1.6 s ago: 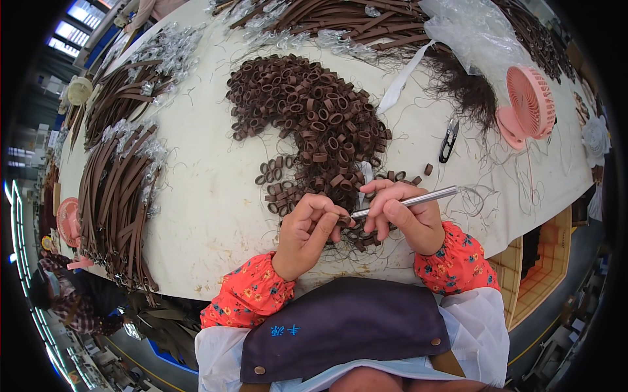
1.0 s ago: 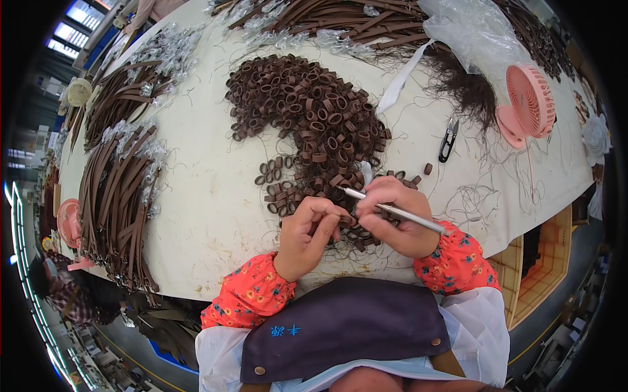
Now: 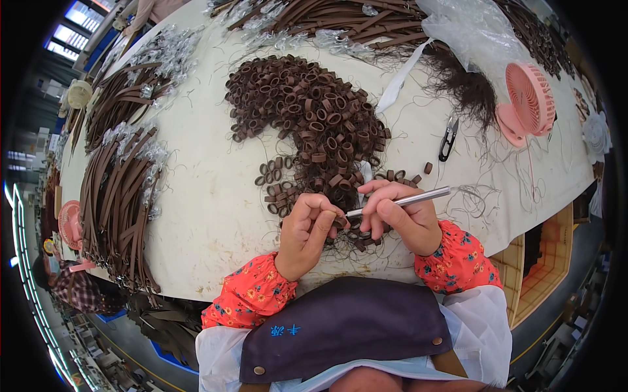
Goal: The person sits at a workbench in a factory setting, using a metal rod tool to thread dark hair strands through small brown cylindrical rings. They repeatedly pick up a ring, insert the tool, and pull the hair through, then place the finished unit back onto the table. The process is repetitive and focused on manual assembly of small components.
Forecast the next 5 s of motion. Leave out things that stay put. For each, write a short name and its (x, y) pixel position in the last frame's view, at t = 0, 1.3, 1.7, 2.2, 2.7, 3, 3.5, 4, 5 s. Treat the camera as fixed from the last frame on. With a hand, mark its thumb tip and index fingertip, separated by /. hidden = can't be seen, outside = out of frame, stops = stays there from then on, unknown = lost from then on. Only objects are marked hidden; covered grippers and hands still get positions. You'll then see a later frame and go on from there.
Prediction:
silver metal rod tool: (397, 204) (378, 202) (411, 194) (403, 203) (396, 218) (398, 218) (414, 200) (381, 205) (374, 217)
small brown ring: (339, 221) (344, 212) (335, 204) (336, 206) (338, 207) (339, 207) hidden hidden hidden
left hand: (329, 213)/(330, 207) (337, 219)/(336, 209) (327, 207)/(329, 202) (328, 208)/(329, 206) (330, 209)/(332, 206) (330, 209)/(331, 204) (334, 218)/(343, 214) (347, 225)/(342, 210) (340, 216)/(341, 208)
right hand: (384, 208)/(369, 212) (359, 212)/(354, 187) (401, 193)/(382, 191) (389, 204)/(373, 209) (374, 222)/(367, 219) (377, 220)/(368, 219) (399, 199)/(385, 200) (363, 214)/(363, 192) (365, 215)/(359, 201)

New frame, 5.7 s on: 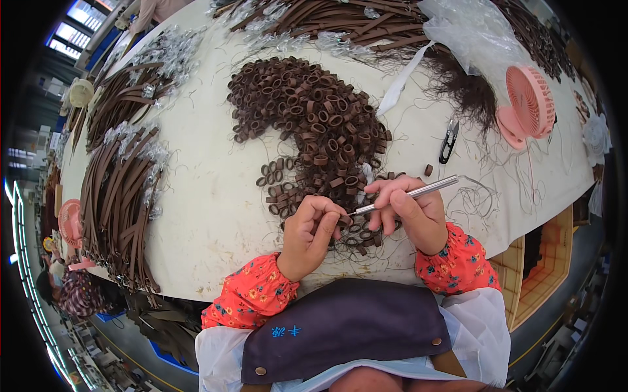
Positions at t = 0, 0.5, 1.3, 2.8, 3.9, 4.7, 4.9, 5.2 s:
silver metal rod tool: (405, 195) (400, 198) (369, 219) (367, 218) (404, 207) (399, 219) (400, 219) (420, 204)
small brown ring: (343, 221) (344, 222) (344, 222) (344, 222) (339, 209) (340, 210) (343, 210) hidden
right hand: (397, 196)/(378, 203) (390, 200)/(374, 209) (355, 225)/(353, 206) (353, 227)/(352, 207) (392, 207)/(379, 212) (378, 220)/(372, 222) (379, 220)/(374, 222) (406, 201)/(393, 208)

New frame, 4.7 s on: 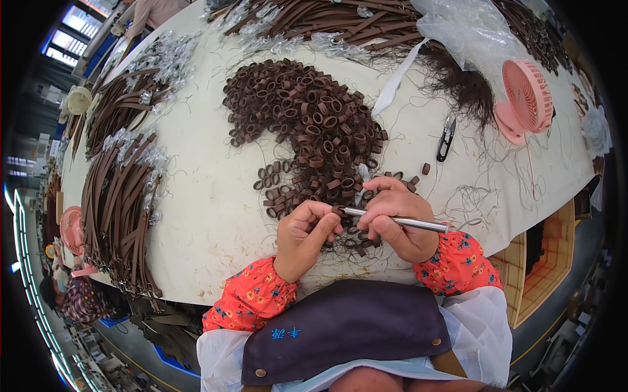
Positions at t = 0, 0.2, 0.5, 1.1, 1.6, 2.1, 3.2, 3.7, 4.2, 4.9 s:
silver metal rod tool: (395, 220) (397, 220) (417, 204) (374, 208) (373, 208) (376, 199) (407, 191) (411, 189) (370, 213) (371, 217)
left hand: (334, 215)/(335, 214) (334, 216)/(334, 216) (325, 211)/(321, 209) (319, 212)/(319, 203) (339, 224)/(331, 209) (333, 213)/(334, 208) (314, 202)/(311, 197) (334, 222)/(335, 211) (338, 226)/(339, 221) (339, 221)/(340, 214)
right hand: (374, 221)/(369, 223) (376, 221)/(371, 223) (402, 202)/(390, 208) (357, 222)/(360, 199) (355, 219)/(355, 198) (364, 205)/(359, 187) (400, 190)/(380, 191) (404, 186)/(384, 185) (354, 230)/(350, 209) (358, 227)/(355, 213)

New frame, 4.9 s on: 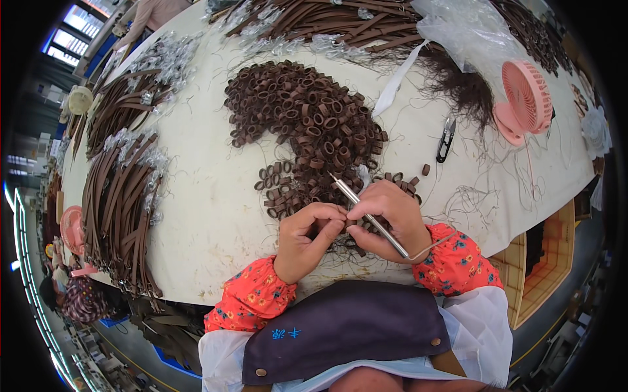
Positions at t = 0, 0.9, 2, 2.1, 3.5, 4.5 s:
silver metal rod tool: (371, 218) (395, 202) (376, 212) (376, 213) (389, 210) (375, 215)
small brown ring: (350, 221) (337, 224) (352, 214) (351, 216) (339, 222) (347, 214)
left hand: (339, 222)/(340, 214) (326, 213)/(329, 211) (338, 220)/(340, 207) (339, 223)/(343, 208) (328, 212)/(329, 210) (345, 223)/(348, 215)
right hand: (357, 227)/(355, 213) (383, 206)/(367, 213) (358, 220)/(359, 206) (359, 219)/(361, 205) (365, 220)/(362, 207) (357, 219)/(358, 200)

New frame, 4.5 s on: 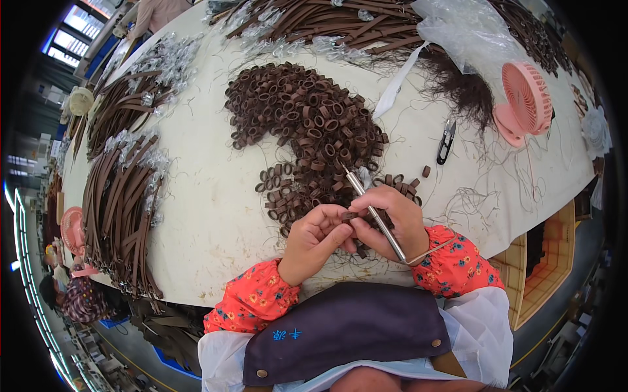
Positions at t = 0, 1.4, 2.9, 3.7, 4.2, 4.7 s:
silver metal rod tool: (376, 217) (402, 204) (358, 220) (374, 213) (368, 221) (371, 217)
small brown ring: (348, 216) (338, 210) (319, 196) hidden hidden hidden
left hand: (346, 225)/(349, 216) (331, 215)/(331, 213) (310, 198)/(320, 197) (342, 227)/(343, 210) (335, 223)/(338, 216) (340, 225)/(337, 206)
right hand: (358, 221)/(360, 202) (387, 205)/(372, 210) (349, 230)/(342, 217) (361, 223)/(359, 209) (353, 235)/(353, 221) (360, 222)/(358, 211)

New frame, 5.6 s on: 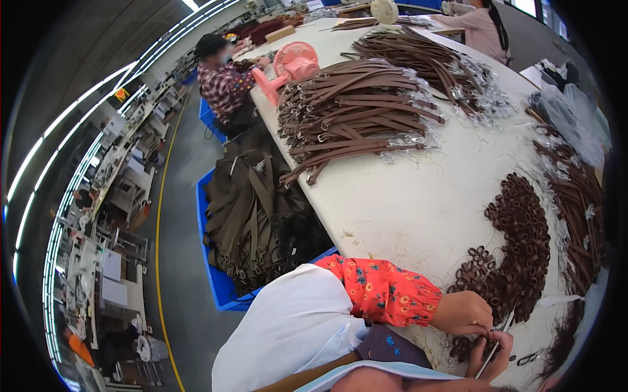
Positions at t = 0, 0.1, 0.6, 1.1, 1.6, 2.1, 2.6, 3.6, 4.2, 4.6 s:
silver metal rod tool: (496, 347) (498, 344) (499, 343) (497, 339) (500, 336) (501, 333) (507, 356) (506, 351) stops
left hand: (481, 334)/(480, 331) (484, 334)/(483, 330) (494, 322)/(491, 320) (493, 319)/(490, 317) (491, 319)/(490, 315) (492, 320)/(489, 318) (486, 316)/(485, 315) (476, 316)/(475, 316) stops
right hand: (483, 340)/(495, 333) (486, 336)/(497, 330) (489, 330)/(499, 328) (486, 327)/(497, 324) (488, 327)/(497, 323) (490, 329)/(498, 324) (511, 340)/(522, 324) (505, 344)/(494, 337) stops

